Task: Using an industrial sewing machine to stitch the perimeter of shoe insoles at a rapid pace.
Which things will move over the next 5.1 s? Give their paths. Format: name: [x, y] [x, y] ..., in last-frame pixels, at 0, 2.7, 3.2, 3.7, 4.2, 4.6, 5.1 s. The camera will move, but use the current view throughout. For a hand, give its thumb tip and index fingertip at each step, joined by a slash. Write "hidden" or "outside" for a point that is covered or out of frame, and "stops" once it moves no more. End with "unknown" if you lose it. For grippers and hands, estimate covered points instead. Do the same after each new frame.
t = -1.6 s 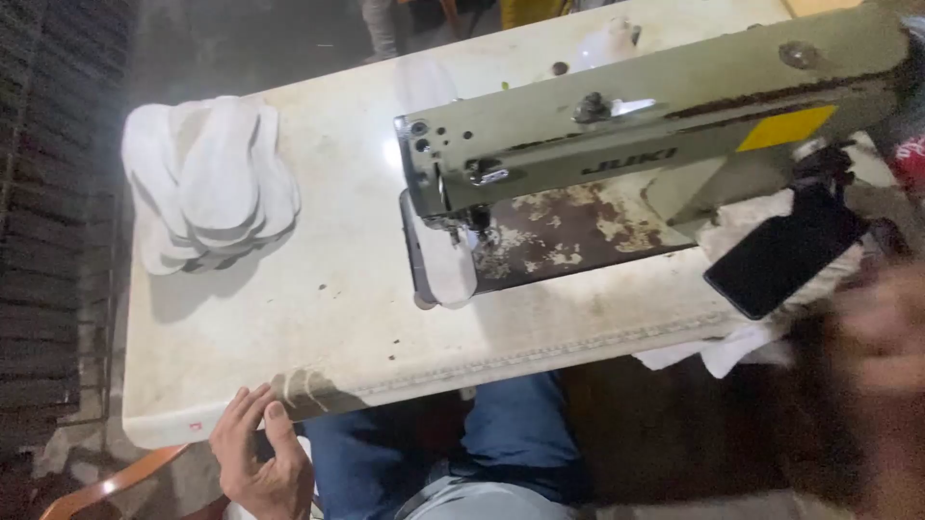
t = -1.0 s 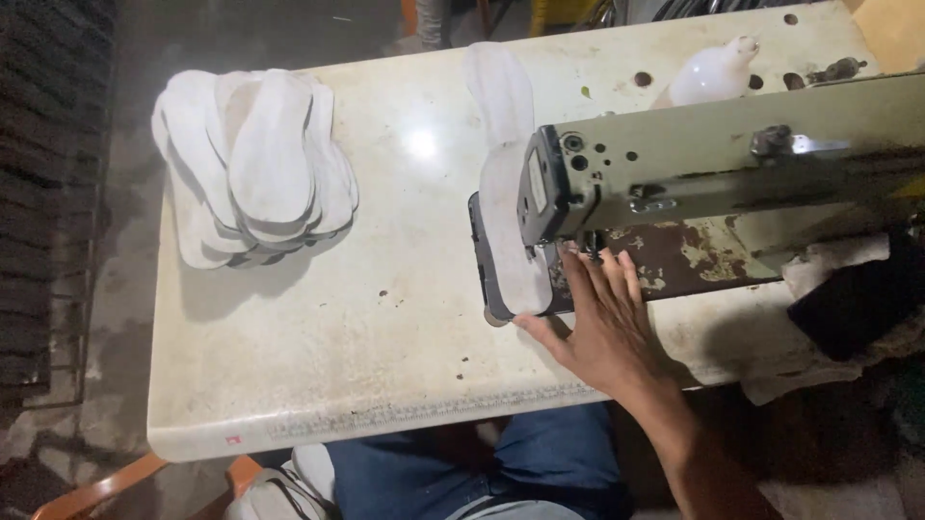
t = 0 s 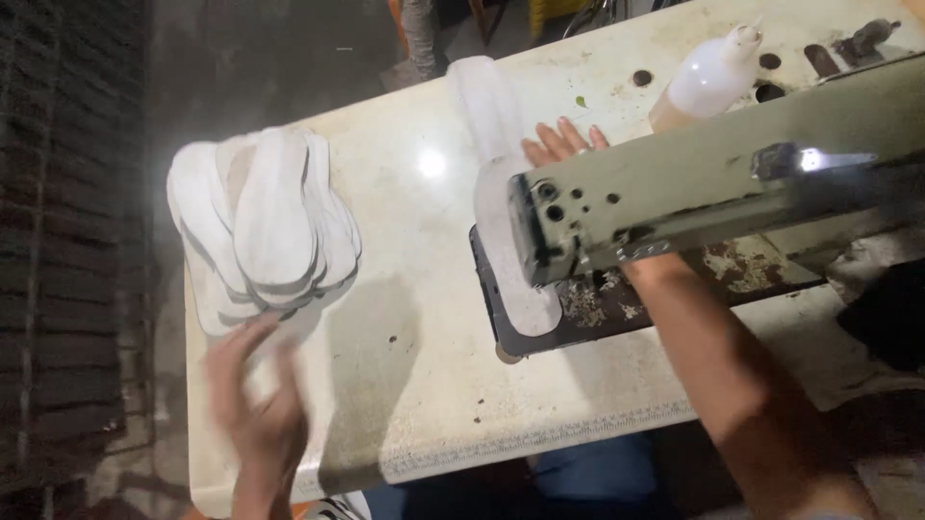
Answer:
white fabric insole: hidden hidden hidden [394, 444] [563, 413] [560, 395] [557, 387]
right hand: [532, 197]/[523, 144] [650, 327]/[658, 301] [643, 322]/[646, 306] [602, 351]/[613, 309] [581, 370]/[546, 346] [584, 355]/[548, 335] [578, 345]/[550, 324]

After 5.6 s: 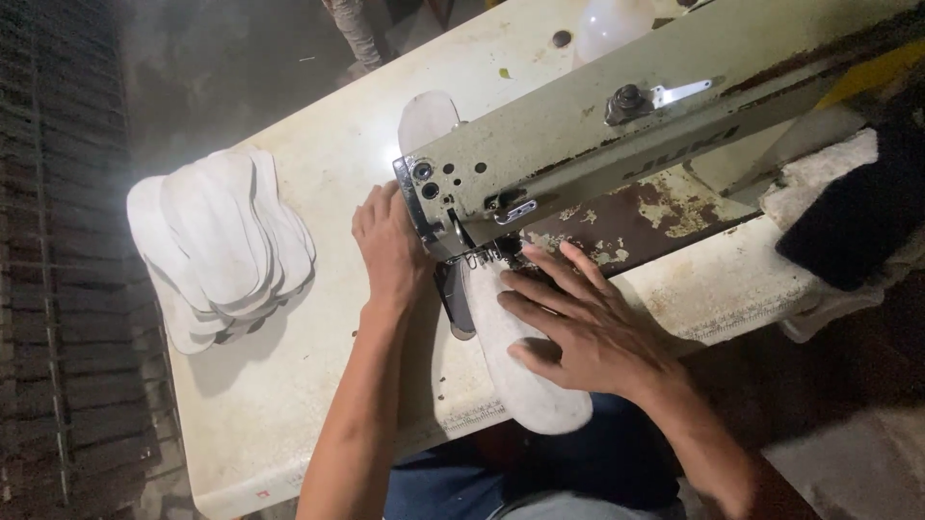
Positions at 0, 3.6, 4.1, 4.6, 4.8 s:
white fabric insole: [520, 347] [506, 301] [497, 287] [498, 281] [497, 279]
white fabric insole: hidden hidden hidden [202, 474] [405, 399]
right hand: [511, 348]/[500, 298] [526, 317]/[513, 287] [519, 328]/[507, 289] stops

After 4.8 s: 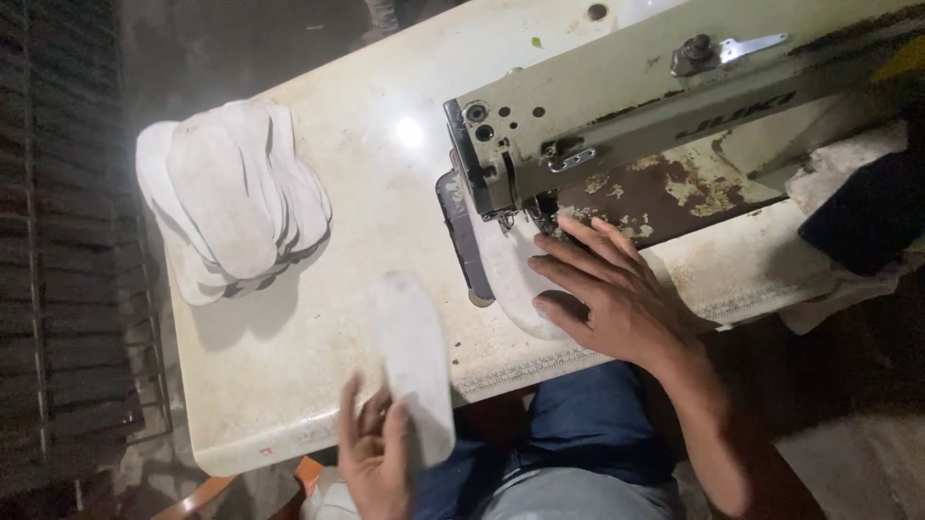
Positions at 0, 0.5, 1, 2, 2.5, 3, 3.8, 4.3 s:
white fabric insole: [515, 253] [509, 239] [508, 228] [503, 214] [502, 209] [486, 175] [218, 197] [218, 197]
white fabric insole: [412, 368] [449, 346] [496, 346] [545, 341] [542, 337] [541, 330] [534, 312] [529, 307]
left hand: [400, 414]/[353, 380] [424, 334]/[407, 299] [496, 354]/[481, 309] [552, 349]/[540, 306] [548, 340]/[532, 293] [543, 331]/[524, 281] [461, 234]/[458, 220] [441, 170]/[428, 168]
right hand: [538, 300]/[530, 261] [538, 309]/[531, 265] [546, 294]/[539, 262] [550, 281]/[538, 260] [547, 286]/[532, 257] [545, 288]/[530, 254] [534, 280]/[531, 255] [531, 290]/[530, 263]

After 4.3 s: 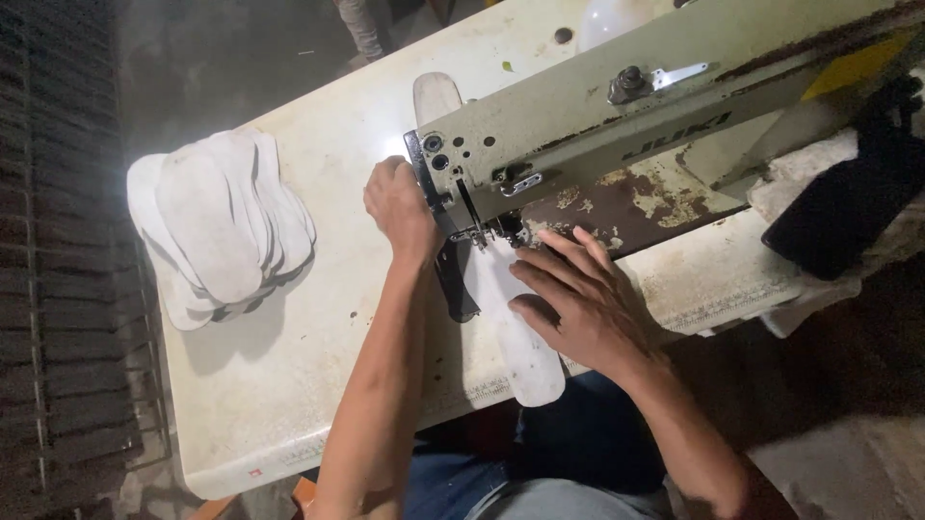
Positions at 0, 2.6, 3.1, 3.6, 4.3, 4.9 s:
white fabric insole: [513, 318] [496, 243] [490, 230] [483, 213] [484, 201] [447, 119]
white fabric insole: hidden hidden hidden outside [543, 391] [539, 353]
right hand: [514, 301]/[512, 275] [525, 297]/[524, 271] [526, 304]/[520, 285] [528, 300]/[524, 264] [545, 290]/[525, 262] [561, 287]/[526, 267]

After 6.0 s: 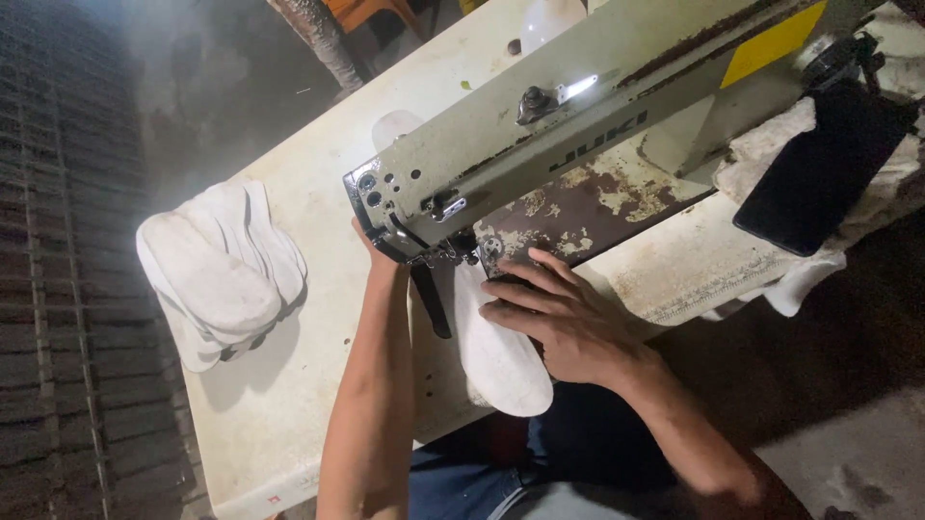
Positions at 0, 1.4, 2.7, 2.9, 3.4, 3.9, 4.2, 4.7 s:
white fabric insole: [496, 332] [444, 288] [434, 244] [432, 238] [444, 240] [442, 223] stops
white fabric insole: hidden hidden outside outside [517, 404] [519, 384] [520, 372] [510, 344]
left hand: [405, 175]/[401, 181] outside outside outside [490, 426]/[495, 408] [489, 404]/[487, 370] [491, 390]/[486, 354] [467, 372]/[461, 342]
right hand: [526, 320]/[486, 318] [535, 312]/[506, 310] [531, 280]/[517, 284] [526, 282]/[511, 278] [518, 285]/[503, 272] [522, 299]/[497, 285] [529, 301]/[494, 291] [523, 306]/[490, 301]

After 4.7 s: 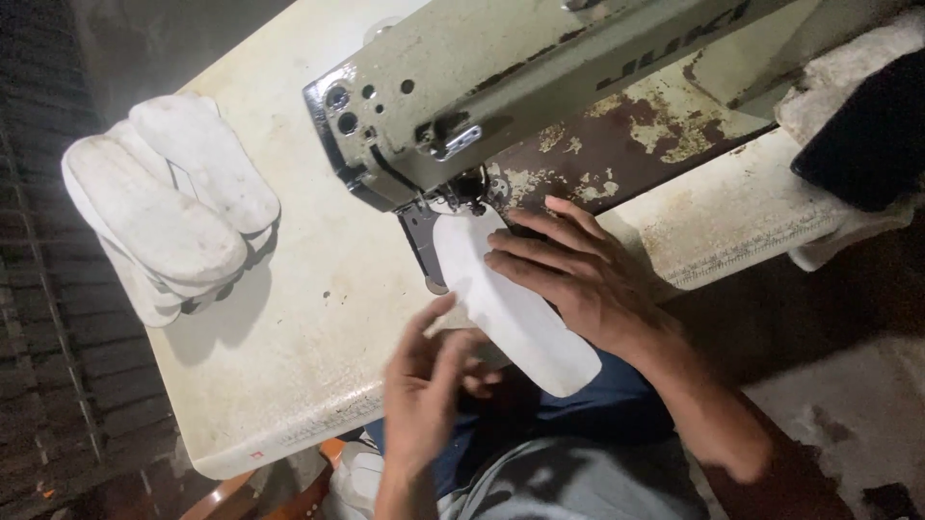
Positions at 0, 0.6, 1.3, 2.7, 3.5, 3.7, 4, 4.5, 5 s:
white fabric insole: [386, 36] [386, 36] [189, 125] [195, 176] stops
white fabric insole: [509, 303] [491, 283] [483, 266] [499, 183] [456, 180] [452, 173] [449, 179] [451, 165] [451, 165]
white fabric insole: hidden hidden hidden [390, 491] [310, 413] [481, 371] [511, 316] [504, 308] [497, 293]
left hand: [459, 333]/[453, 299] [378, 117]/[364, 119] [190, 154]/[188, 167] [381, 442]/[369, 442] [272, 435]/[251, 448] [435, 358]/[432, 333] [468, 311]/[481, 288] [461, 281]/[463, 261] [436, 256]/[432, 235]
right hand: [525, 261]/[487, 255] [552, 271]/[478, 266] [538, 307]/[489, 277] [553, 272]/[539, 252] [515, 245]/[494, 238] [498, 233]/[480, 224] [494, 237]/[482, 227] [536, 269]/[506, 258] [510, 281]/[497, 252]

